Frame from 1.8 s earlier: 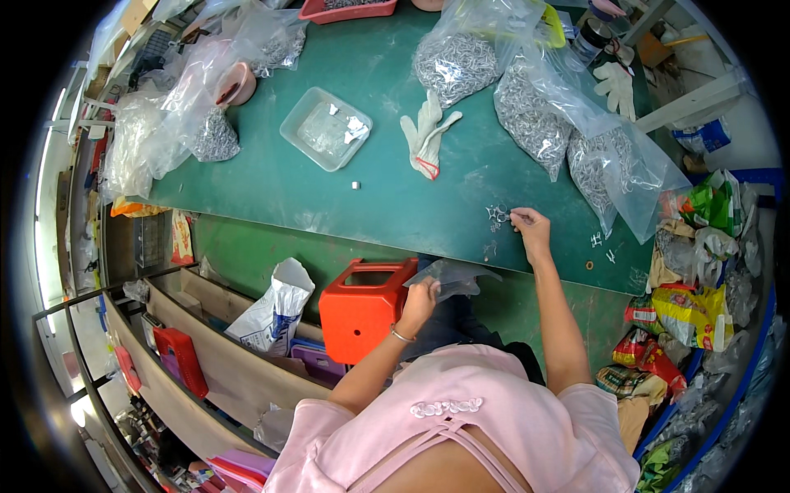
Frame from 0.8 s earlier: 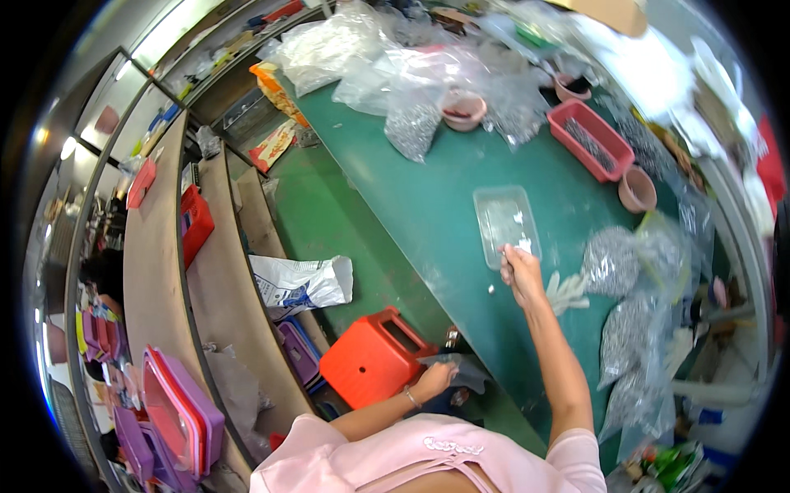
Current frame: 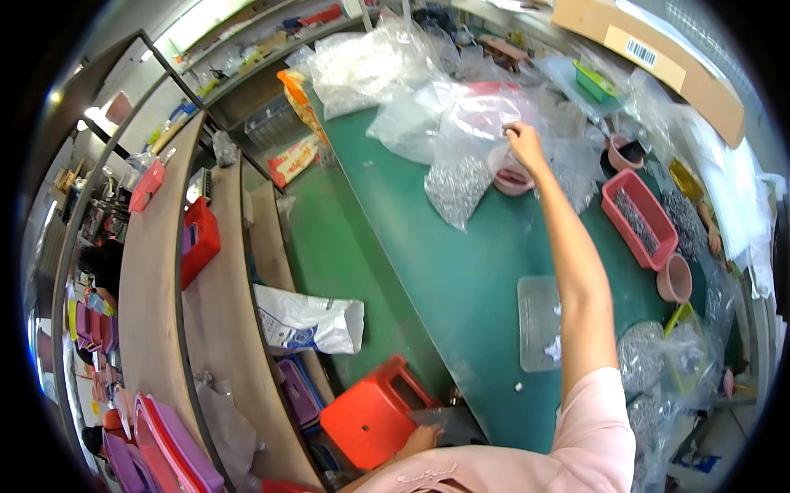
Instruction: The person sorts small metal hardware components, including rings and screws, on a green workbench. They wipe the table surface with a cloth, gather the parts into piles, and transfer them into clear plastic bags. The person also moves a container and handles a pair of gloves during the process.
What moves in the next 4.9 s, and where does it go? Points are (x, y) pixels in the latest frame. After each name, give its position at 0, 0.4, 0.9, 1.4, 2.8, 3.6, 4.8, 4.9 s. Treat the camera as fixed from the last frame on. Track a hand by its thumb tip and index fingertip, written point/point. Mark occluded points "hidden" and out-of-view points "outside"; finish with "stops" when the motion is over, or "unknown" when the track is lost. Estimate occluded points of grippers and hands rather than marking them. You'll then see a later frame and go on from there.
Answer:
flat clear plastic bag: (449, 424) (461, 436) (469, 465) outside (568, 434) stops
small white piece: (518, 387) (518, 387) (522, 396) outside hidden hidden hidden hidden
handful of small metal parts: (560, 474) (560, 474) (560, 474) (560, 474) hidden outside outside outside
left hand: (442, 432)/(439, 433) (447, 440)/(444, 442) (446, 456)/(442, 458) outside outside (516, 486)/(511, 492) outside outside
right hand: (505, 130)/(502, 127) (571, 406)/(573, 398) (517, 396)/(524, 392) outside/(470, 489) (546, 470)/(551, 466) outside outside outside

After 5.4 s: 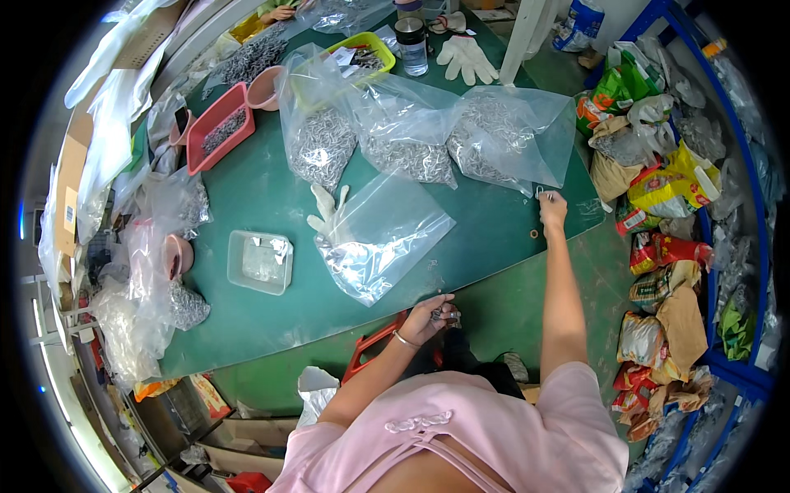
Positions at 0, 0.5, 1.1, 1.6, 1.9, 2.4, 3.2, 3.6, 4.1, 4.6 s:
flat clear plastic bag: (384, 237) (384, 237) (384, 237) (384, 237) (384, 237) (384, 237) (384, 237) (384, 237) (384, 237) (375, 254)
handful of small metal parts: (437, 314) (436, 315) (411, 311) (395, 311) (404, 315) (416, 325) (427, 308) (435, 323) (437, 326) (406, 327)
left hand: (440, 297)/(450, 298) (440, 297)/(450, 297) (408, 294)/(419, 292) (392, 292)/(401, 290) (408, 295)/(418, 295) (421, 308)/(430, 308) (423, 281)/(438, 284) (431, 303)/(445, 304) (433, 307)/(444, 313) (394, 313)/(408, 316)
right hand: (538, 194)/(538, 197) (545, 190)/(546, 193) (445, 124)/(444, 125) (436, 43)/(447, 56) (539, 201)/(542, 216) (520, 202)/(528, 203) (424, 312)/(416, 298) (431, 274)/(430, 261) (444, 222)/(449, 221) (420, 238)/(416, 240)

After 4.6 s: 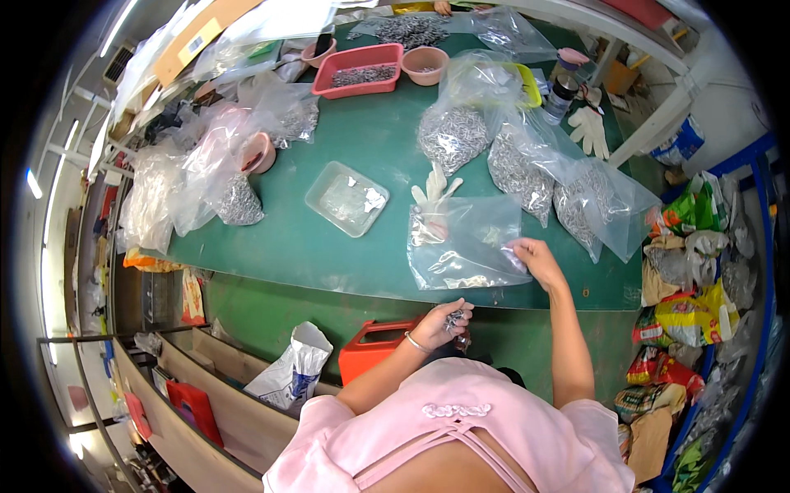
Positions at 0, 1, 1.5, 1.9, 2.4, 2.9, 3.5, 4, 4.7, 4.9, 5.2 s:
flat clear plastic bag: (468, 243) (434, 238) (427, 271) (425, 288) (426, 287) (424, 285) (448, 293) (456, 252) (229, 117) (223, 98) (246, 88)
handful of small metal parts: (454, 319) (440, 286) (408, 270) (395, 276) (395, 270) (423, 269) hidden hidden hidden hidden hidden
left hand: (460, 299)/(470, 307) (442, 265)/(457, 256) (406, 248)/(418, 240) (400, 253)/(419, 250) (387, 259)/(400, 254) (414, 278)/(405, 245) (447, 281)/(445, 263) (448, 313)/(395, 258) (220, 116)/(225, 114) (215, 90)/(219, 88) (223, 83)/(226, 80)
right hand: (512, 249)/(507, 250) (444, 234)/(443, 240) (436, 224)/(438, 226) (428, 239)/(431, 241) (429, 248)/(437, 253) (449, 241)/(452, 250) (459, 286)/(462, 277) (441, 296)/(439, 286) (395, 230)/(399, 221) (393, 237)/(398, 231) (404, 245)/(411, 241)

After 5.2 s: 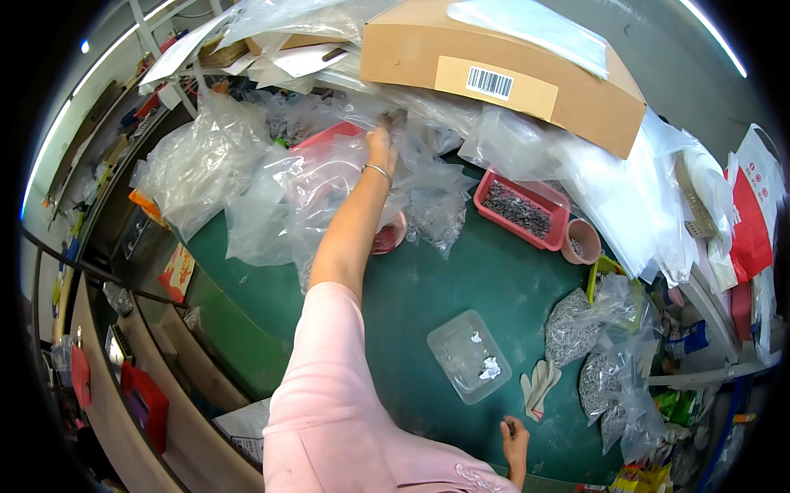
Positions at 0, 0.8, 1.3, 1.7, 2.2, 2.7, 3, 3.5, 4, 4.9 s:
clear rectangular plastic container: (469, 356) (469, 356) (469, 356) (469, 356) (467, 356) (446, 400) (399, 462) (407, 463) (427, 456) (442, 459)
white work glove with red cuff: (538, 388) (538, 388) (538, 388) (538, 388) (538, 388) (536, 380) (564, 393) (522, 314) (475, 373) (535, 372)
left hand: (381, 113)/(386, 112) (374, 152)/(357, 142) (422, 283)/(417, 263) (410, 362)/(402, 347) (430, 357)/(424, 353) (404, 407)/(404, 405) (367, 476)/(365, 473) (388, 480)/(387, 478) (409, 470)/(409, 469) (424, 470)/(422, 465)
right hand: (501, 423)/(504, 419) (495, 418)/(498, 414) (489, 421)/(490, 417) (482, 412)/(485, 405) (477, 387)/(475, 390) (520, 390)/(534, 379) (553, 408)/(557, 401) (516, 336)/(520, 323) (486, 391)/(477, 381) (530, 396)/(525, 382)

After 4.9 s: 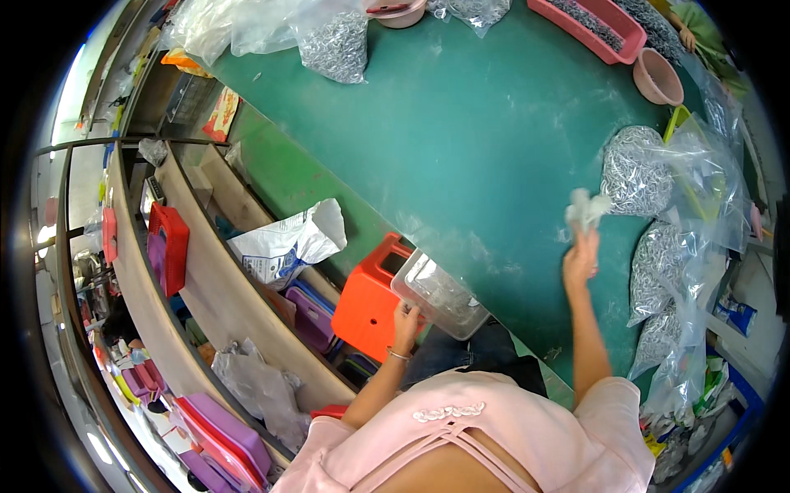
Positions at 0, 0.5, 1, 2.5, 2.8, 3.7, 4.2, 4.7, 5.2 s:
clear rectangular plastic container: (439, 295) (428, 289) (416, 278) (408, 271) (408, 270) (414, 275) (451, 313) (474, 322) (449, 303)
white work glove with red cuff: (585, 214) (499, 131) (450, 172) (442, 38) (422, 169) (436, 270) (579, 290) (582, 280) (586, 246)
left hand: (418, 307)/(419, 300) (408, 305)/(410, 298) (396, 297)/(398, 291) (393, 286)/(394, 282) (392, 285)/(393, 279) (399, 283)/(400, 277) (422, 309)/(424, 306) (448, 316)/(451, 309) (422, 310)/(424, 307)
right hand: (572, 248)/(569, 222) (498, 169)/(487, 150) (481, 190)/(464, 183) (450, 64)/(437, 55) (443, 194)/(423, 187) (461, 299)/(446, 288) (563, 316)/(568, 300) (565, 305)/(565, 293) (574, 265)/(582, 247)

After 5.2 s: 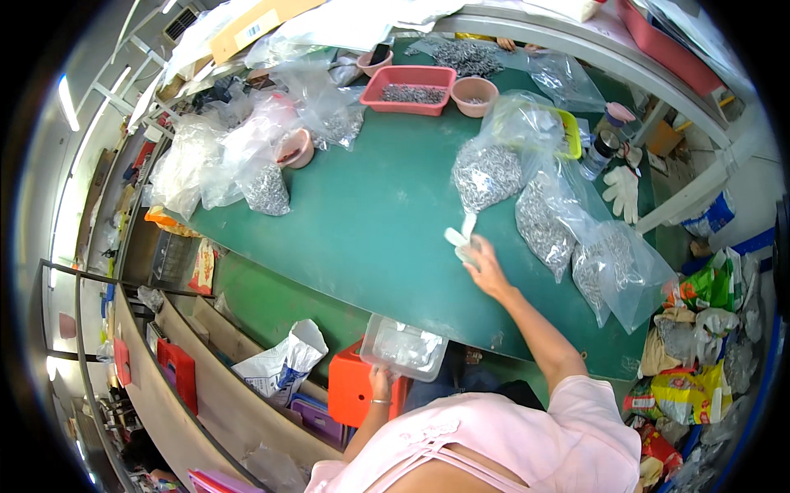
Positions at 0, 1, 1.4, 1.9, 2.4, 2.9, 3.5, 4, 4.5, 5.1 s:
clear rectangular plastic container: (404, 348) (346, 345) (341, 344) (348, 342) (351, 354) (343, 363) (303, 259) (323, 223) stops
clear bag full of silver metal parts: (488, 173) (455, 166) (373, 161) stops
small cluster of silver metal parts: hidden hidden (453, 138) (443, 169) (436, 193) (433, 217) (425, 226) (422, 228) stops
left hand: (386, 362)/(387, 359) (341, 364)/(342, 363) (337, 367)/(338, 366) (340, 368)/(342, 368) (344, 384)/(345, 384) (339, 394)/(340, 394) (298, 297)/(299, 297) (318, 261)/(317, 263) (408, 239)/(402, 226) (413, 235)/(412, 237)
right hand: (470, 263)/(465, 246) (459, 117)/(458, 114) (366, 110)/(366, 109) (452, 144)/(464, 133) (437, 204)/(439, 189) (443, 194)/(448, 179) (422, 231)/(425, 220) (428, 232)/(428, 226) (428, 233)/(430, 225) (438, 232)/(436, 233)

